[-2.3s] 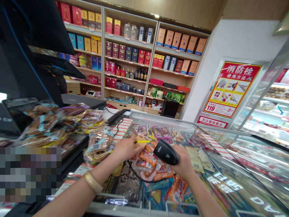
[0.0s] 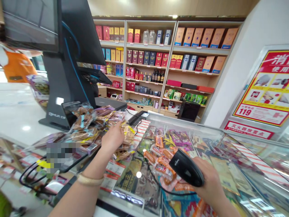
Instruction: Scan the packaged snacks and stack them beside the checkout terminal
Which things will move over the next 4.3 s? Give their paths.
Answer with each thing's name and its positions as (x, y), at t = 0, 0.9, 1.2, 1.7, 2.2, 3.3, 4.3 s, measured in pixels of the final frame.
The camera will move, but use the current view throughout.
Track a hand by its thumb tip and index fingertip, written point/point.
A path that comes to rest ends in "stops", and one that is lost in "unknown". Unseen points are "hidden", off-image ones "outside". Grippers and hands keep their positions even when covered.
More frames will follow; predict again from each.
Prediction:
black barcode scanner: (186, 168) (184, 164) (184, 164) (184, 166) (180, 166) (184, 162) (184, 163)
orange sausage packet: (149, 157) (149, 157) (152, 156) (154, 147) (156, 148) (139, 141) (139, 141)
orange sausage packet: (166, 163) (166, 163) (166, 163) (166, 163) hidden (159, 151) (156, 142)
left hand: (121, 129)/(121, 122) (139, 156)/(147, 152) (148, 158)/(153, 157) (153, 145)/(149, 146) (153, 146)/(150, 146) (155, 151)/(158, 143) (155, 145)/(156, 137)
right hand: (183, 175)/(185, 164) (183, 170)/(184, 163) (180, 173)/(183, 163) (180, 175)/(183, 163) (182, 174)/(178, 160) (189, 169)/(185, 162) (189, 169)/(187, 165)

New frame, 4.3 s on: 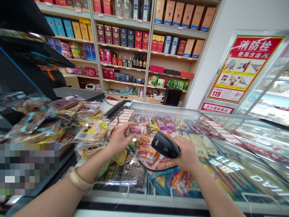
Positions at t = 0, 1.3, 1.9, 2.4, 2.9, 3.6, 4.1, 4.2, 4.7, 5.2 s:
orange sausage packet: (136, 130) (116, 127) (118, 133) hidden hidden hidden hidden hidden hidden hidden
orange sausage packet: (144, 140) (144, 140) (144, 141) (137, 129) (138, 131) (124, 126) (117, 126) (112, 132) stops
orange sausage packet: (143, 129) (143, 129) (143, 129) (143, 129) (143, 129) (143, 129) (143, 129) (143, 129) (142, 131) (137, 131)
left hand: (136, 133)/(137, 126) (120, 133)/(123, 130) (138, 145)/(143, 141) (135, 129)/(133, 135) (136, 130)/(134, 134) (129, 127)/(132, 125) (126, 131)/(129, 126) (132, 134)/(136, 126) (146, 139)/(145, 132) (137, 131)/(137, 129)

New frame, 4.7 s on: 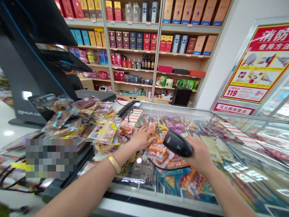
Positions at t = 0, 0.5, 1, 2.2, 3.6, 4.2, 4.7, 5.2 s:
orange sausage packet: (151, 130) (146, 129) (147, 129) (125, 124) (128, 125) (128, 125) hidden hidden
orange sausage packet: (158, 148) (158, 148) (158, 148) (158, 148) (148, 131) (147, 130) (125, 125) (126, 125)
left hand: (155, 137)/(154, 131) (146, 130)/(146, 127) (146, 128)/(147, 126) (131, 126)/(134, 124) (144, 134)/(149, 129) (145, 133)/(148, 128) (127, 124)/(129, 124) (154, 148)/(155, 141)

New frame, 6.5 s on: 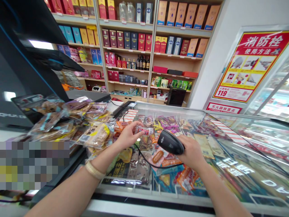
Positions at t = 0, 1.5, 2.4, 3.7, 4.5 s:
black barcode scanner: (170, 142) (175, 140) (175, 138) (170, 143) (177, 138)
orange sausage packet: (144, 131) (126, 126) (123, 127) (123, 127) hidden
orange sausage packet: (158, 157) (158, 157) (155, 146) (146, 133) (122, 124)
left hand: (145, 132)/(143, 128) (139, 130)/(140, 127) (153, 150)/(157, 142) (144, 130)/(145, 137) (127, 124)/(128, 124)
right hand: (173, 148)/(171, 143) (177, 144)/(177, 144) (176, 144)/(177, 143) (173, 148)/(172, 145) (177, 143)/(178, 141)

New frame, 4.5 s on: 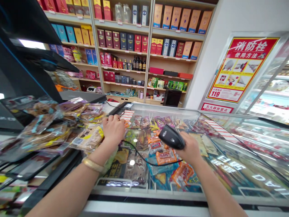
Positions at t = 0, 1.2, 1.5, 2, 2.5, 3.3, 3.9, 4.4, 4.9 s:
black barcode scanner: (172, 137) (173, 134) (175, 132) (170, 137) (167, 139) (173, 135) (174, 133) (173, 135) (170, 137)
orange sausage packet: (182, 174) (186, 176) (172, 148) (142, 124) (145, 125) (122, 126) (119, 127) stops
orange sausage packet: (153, 140) (153, 140) (153, 140) (153, 140) (153, 140) (153, 140) (154, 139) (146, 127) (145, 123)
left hand: (124, 125)/(124, 125) (184, 185)/(181, 175) (173, 159)/(175, 150) (145, 123)/(141, 121) (149, 124)/(142, 122) (128, 124)/(130, 124) (156, 142)/(154, 143) (151, 130)/(149, 125) (148, 127)/(145, 117)
right hand: (172, 142)/(173, 141) (173, 140)/(176, 140) (174, 138)/(176, 135) (170, 143)/(172, 140) (168, 144)/(168, 139) (173, 140)/(175, 138) (174, 140)/(174, 134) (174, 141)/(174, 137) (172, 143)/(171, 138)

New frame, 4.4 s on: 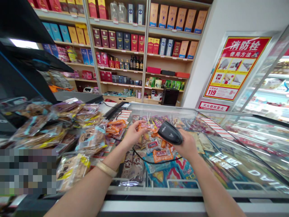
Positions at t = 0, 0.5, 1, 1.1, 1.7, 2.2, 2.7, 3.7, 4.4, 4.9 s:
orange sausage packet: (143, 126) (142, 123) (139, 122) (129, 118) (120, 123) stops
orange sausage packet: (153, 145) (153, 145) (153, 145) (153, 145) (153, 145) (152, 140) (145, 126) (115, 125) stops
orange sausage packet: (162, 154) (162, 154) (162, 154) (162, 154) (162, 154) (162, 154) (162, 154) (162, 154) (162, 153) (150, 134)
left hand: (148, 129)/(146, 124) (144, 126)/(142, 116) (140, 124)/(141, 119) (132, 121)/(134, 117) (140, 128)/(140, 123) (150, 141)/(149, 139) (145, 124)/(141, 121) (120, 124)/(122, 121) (160, 159)/(156, 152) (147, 129)/(144, 130)

